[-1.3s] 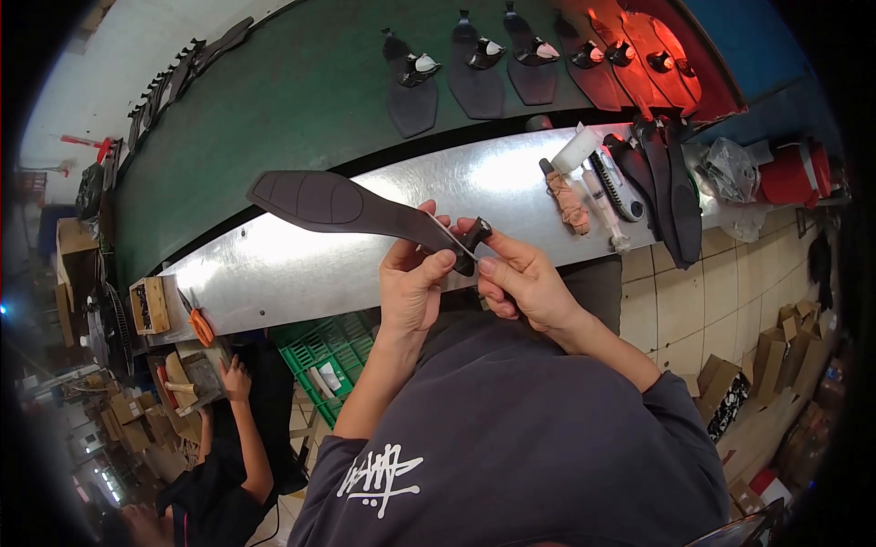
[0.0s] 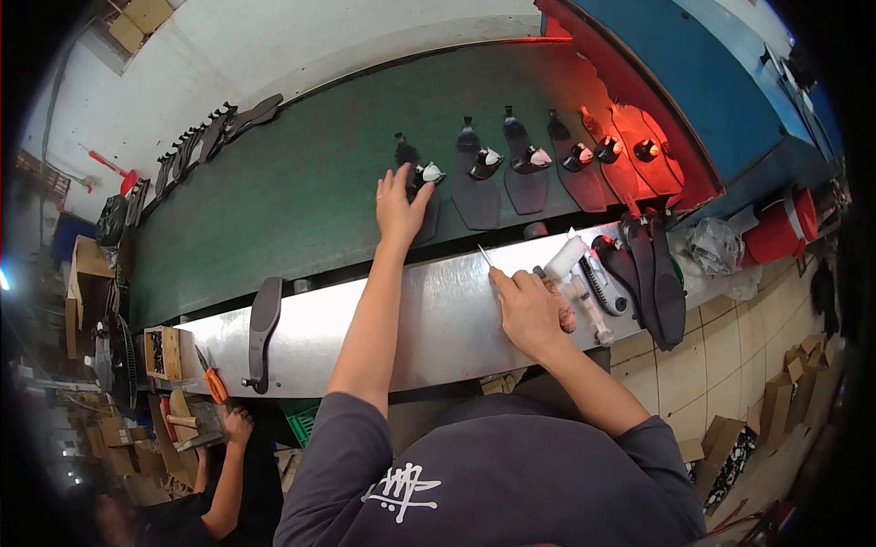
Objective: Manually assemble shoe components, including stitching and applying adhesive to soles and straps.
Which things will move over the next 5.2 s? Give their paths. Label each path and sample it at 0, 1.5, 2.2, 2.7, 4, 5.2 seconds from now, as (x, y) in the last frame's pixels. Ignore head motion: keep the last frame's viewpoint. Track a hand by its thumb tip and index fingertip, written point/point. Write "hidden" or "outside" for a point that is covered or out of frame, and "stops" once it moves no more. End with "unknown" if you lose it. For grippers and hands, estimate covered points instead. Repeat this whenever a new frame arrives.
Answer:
wooden-handled awl: (490, 264) (519, 300) stops
black shoe sole: (423, 212) (512, 336) (501, 370) (492, 377) (492, 384) (489, 373)
black and white shoe heel: (424, 176) (450, 351) (441, 375) (442, 370) (456, 371) (464, 373)
left hand: (428, 187)/(404, 168) (446, 370)/(449, 349) (438, 372)/(434, 342) (435, 375)/(436, 345) (442, 385)/(442, 359) (446, 373)/(459, 347)
right hand: (509, 297)/(499, 272) (513, 378)/(523, 337) (505, 391)/(495, 347) (498, 396)/(488, 357) (499, 396)/(483, 362) (494, 383)/(483, 371)

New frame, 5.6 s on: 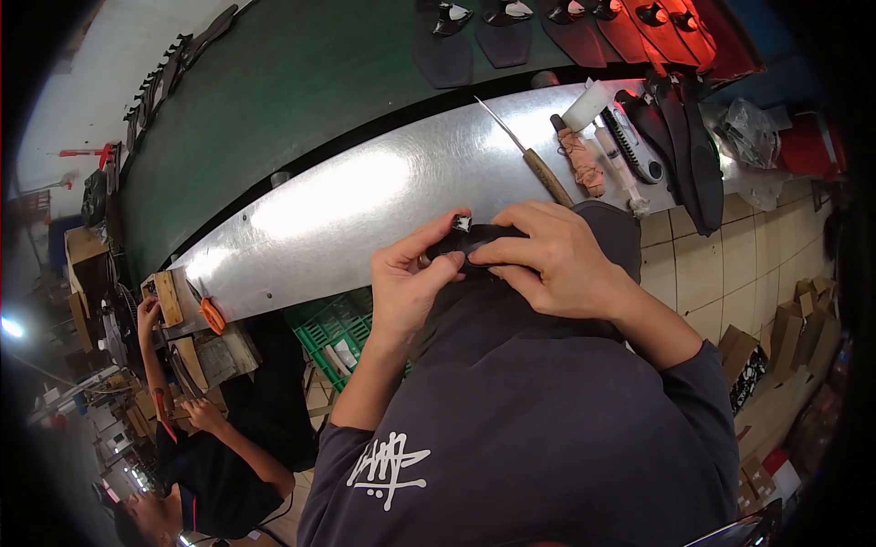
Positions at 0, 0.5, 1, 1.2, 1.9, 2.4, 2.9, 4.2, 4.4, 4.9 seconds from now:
wooden-handled awl: (528, 155) (528, 155) (528, 155) (528, 155) (528, 155) (528, 155) (528, 155) (487, 215) (475, 262) (488, 248)
black shoe sole: (495, 246) (501, 254) (501, 252) (489, 258) (501, 269) (500, 278) (457, 257) (473, 150) (487, 167) (483, 163)
black and white shoe heel: (456, 242) (461, 244) (461, 245) (455, 251) (469, 268) (464, 275) (368, 286) (438, 243) (427, 237) (420, 246)
left hand: (455, 254)/(459, 217) (456, 249)/(459, 212) (453, 250)/(470, 213) (436, 234)/(456, 206) (457, 253)/(481, 245) (467, 265)/(478, 258) (367, 269)/(368, 252) (415, 200)/(434, 206) (375, 201)/(426, 204) (339, 222)/(420, 225)
right hand: (505, 265)/(489, 255) (503, 279)/(498, 261) (497, 285)/(496, 269) (500, 277)/(495, 252) (499, 265)/(511, 260) (501, 275)/(501, 256) (465, 229)/(467, 180) (501, 237)/(477, 211) (494, 257)/(477, 212) (500, 243)/(475, 236)

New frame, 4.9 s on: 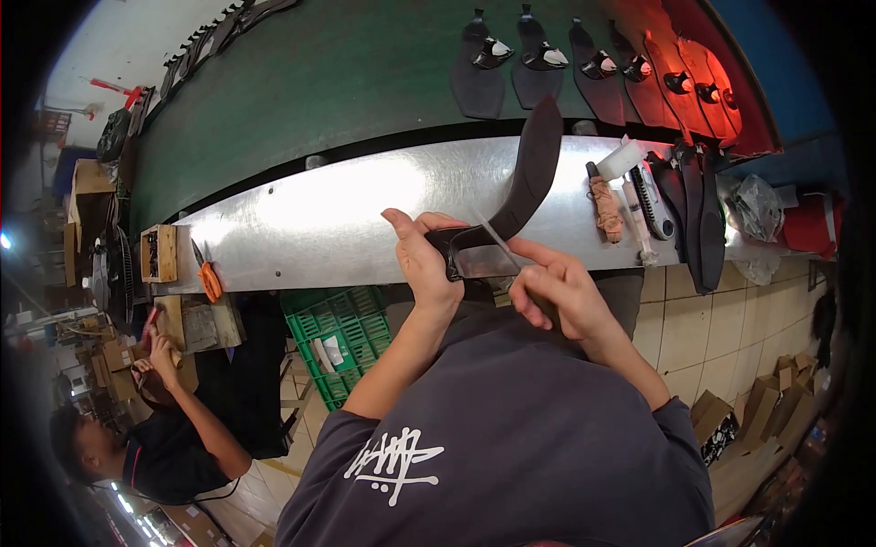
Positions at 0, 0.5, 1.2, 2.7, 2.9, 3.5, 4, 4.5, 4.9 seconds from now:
wooden-handled awl: (517, 268) (482, 282) (489, 273) (515, 251) (554, 228) (557, 172) (550, 160) (576, 175) (584, 190)
black shoe sole: (527, 191) (527, 195) (451, 192) (494, 190) (482, 187) (287, 187) (277, 199) (277, 199) hidden
black and white shoe heel: (453, 254) (449, 249) (474, 264) (495, 257) (507, 251) (344, 254) (254, 258) hidden hidden
black shoe sole: (476, 75) (476, 75) (476, 75) (476, 75) (476, 75) (476, 75) (476, 75) (476, 71) (617, 196)
black and white shoe heel: (491, 53) (491, 53) (491, 53) (491, 53) (491, 53) (491, 53) (471, 48) (469, 46) (537, 230)
left hand: (382, 214)/(456, 235) (386, 201)/(451, 227) (410, 197)/(470, 220) (479, 203)/(508, 203) (477, 210)/(505, 203) (266, 195)/(253, 188) (472, 64)/(455, 49) (466, 78)/(453, 63) (505, 245)/(504, 220)
right hand: (528, 266)/(504, 256) (500, 295)/(493, 285) (504, 287)/(510, 287) (501, 264)/(493, 230) (518, 246)/(510, 216) (563, 202)/(560, 171) (560, 199)/(556, 170) (578, 198)/(584, 162) (598, 234)/(583, 176)

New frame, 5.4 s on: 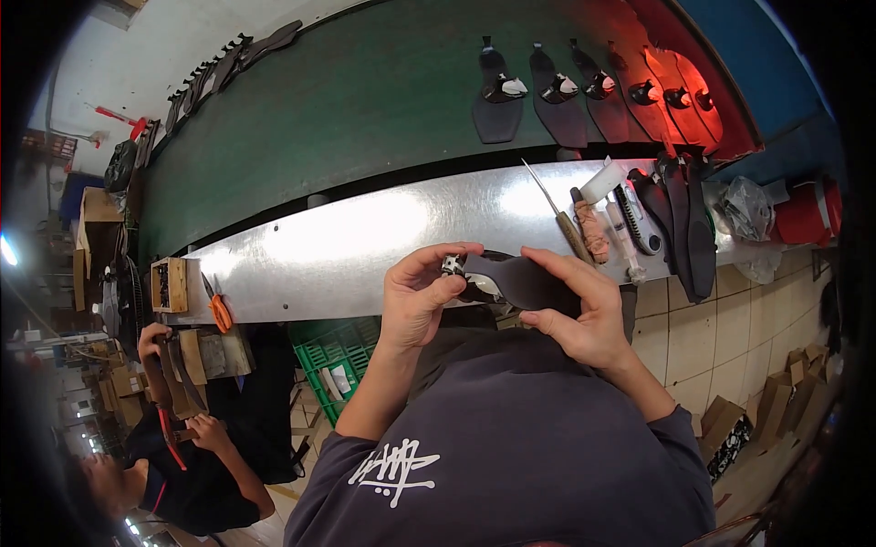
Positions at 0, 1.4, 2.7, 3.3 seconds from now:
black shoe sole: (534, 284) (523, 298) (517, 288) (517, 293)
black and white shoe heel: (472, 275) (484, 282) stops
left hand: (463, 284)/(461, 248) (472, 304)/(478, 264) (474, 292)/(490, 253) (483, 295)/(493, 260)
right hand: (529, 313)/(534, 249) (530, 316)/(521, 272) (526, 303)/(518, 291) (518, 323)/(515, 305)

